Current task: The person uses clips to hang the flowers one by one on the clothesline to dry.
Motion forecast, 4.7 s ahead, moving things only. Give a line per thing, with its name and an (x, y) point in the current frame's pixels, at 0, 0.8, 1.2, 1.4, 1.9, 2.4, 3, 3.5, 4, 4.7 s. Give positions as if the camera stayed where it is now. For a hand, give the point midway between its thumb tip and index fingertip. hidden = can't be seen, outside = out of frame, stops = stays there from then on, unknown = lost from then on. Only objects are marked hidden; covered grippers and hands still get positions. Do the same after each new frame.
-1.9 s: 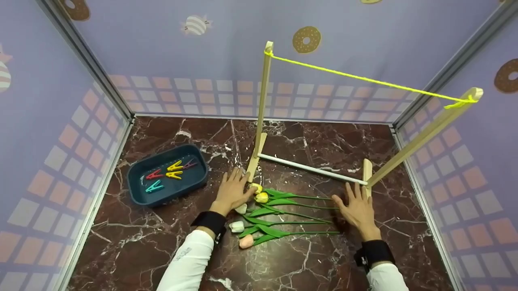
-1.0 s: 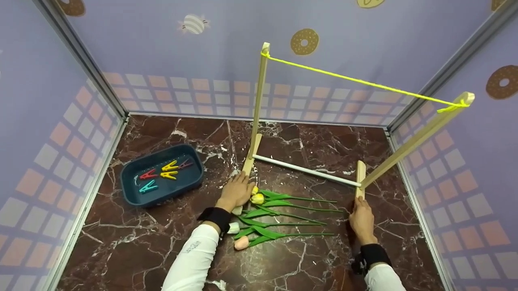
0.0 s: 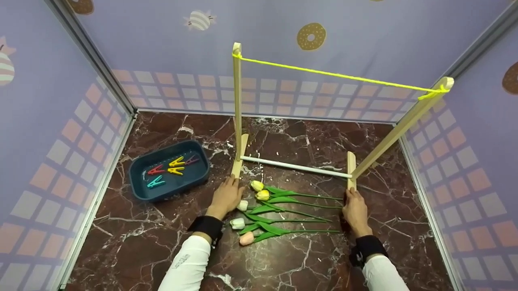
wooden clothesline rack with yellow string: (296, 167) (288, 169) (288, 168) (291, 170) (294, 173) (290, 175) (286, 177) stops
left hand: (239, 179) (228, 177) (227, 174) (229, 176) (231, 180) (227, 186) (223, 189) stops

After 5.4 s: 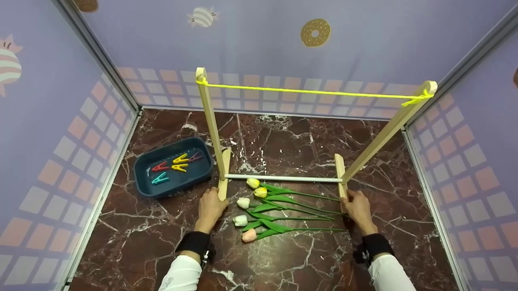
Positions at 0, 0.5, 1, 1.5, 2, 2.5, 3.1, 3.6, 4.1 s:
left hand: (220, 192) (219, 192) (219, 191) (216, 182) (210, 168) (206, 169) (203, 178) (203, 183) (210, 175)
right hand: (340, 191) (341, 188) (341, 189) (341, 184) (327, 177) (318, 177) (312, 177) (306, 177) (296, 179)

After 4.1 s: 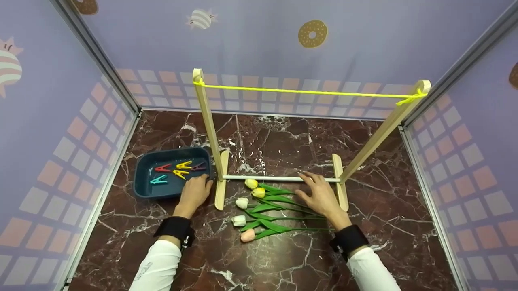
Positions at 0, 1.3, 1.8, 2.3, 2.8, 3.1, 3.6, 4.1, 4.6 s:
yellow clothespin: (180, 173) hidden (189, 178) (190, 180) (198, 174) (210, 177) (242, 182) (261, 186) (266, 186)
left hand: (209, 175) (189, 175) (184, 175) (182, 177) (193, 172) (207, 175) (239, 179) (257, 182) (264, 181)
right hand: (294, 179) (277, 185) (272, 188) (274, 189) (273, 187) (271, 183) (263, 180) (261, 182) (267, 182)

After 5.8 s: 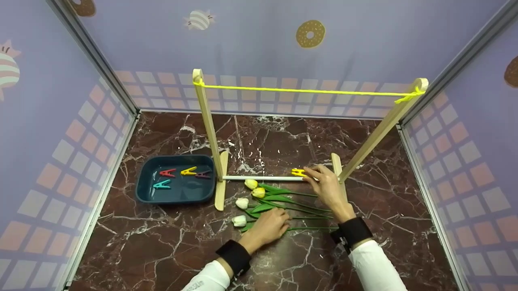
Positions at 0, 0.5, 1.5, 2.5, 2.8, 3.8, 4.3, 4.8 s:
yellow clothespin: (299, 172) (301, 172) (312, 170) (316, 169) (312, 171) (306, 171) (300, 152) (287, 128)
pink tulip: (281, 230) (282, 230) (280, 220) (266, 173) (256, 156) (231, 130) stops
left hand: (286, 218) (289, 225) (283, 217) (263, 175) (253, 156) (232, 130) stops
right hand: (300, 170) (303, 171) (314, 169) (318, 168) (314, 169) (308, 168) (304, 150) (294, 124)

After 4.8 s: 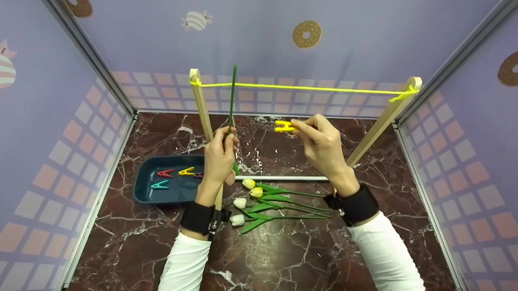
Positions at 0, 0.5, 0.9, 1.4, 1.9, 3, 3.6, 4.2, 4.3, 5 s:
yellow clothespin: (284, 127) (265, 96) (249, 82) (238, 85) (237, 89) (240, 91) stops
left hand: (232, 129) (232, 129) (234, 129) (233, 129) (234, 130) (233, 133) (223, 149) (201, 165) (198, 167) (200, 170)
right hand: (291, 123) (271, 92) (255, 77) (242, 80) (239, 81) (264, 117) (272, 153) (276, 168) (278, 169) (279, 173)

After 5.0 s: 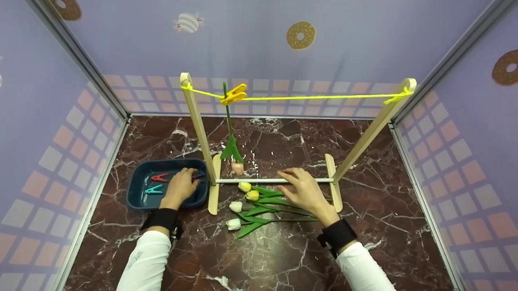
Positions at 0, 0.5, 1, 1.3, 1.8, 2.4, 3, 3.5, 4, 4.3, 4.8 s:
purple clothespin: (198, 178) (198, 178) (199, 179) (195, 176) (197, 175) (210, 180) (246, 186) (267, 188) (275, 189) (275, 189) (280, 187)
left hand: (195, 173) (195, 175) (193, 178) (189, 174) (197, 173) (209, 176) (245, 182) (265, 183) stops
right hand: (275, 177) (276, 177) (276, 177) (276, 177) (275, 176) (272, 177) (272, 178) (271, 182) (274, 187) (274, 187) (281, 182)

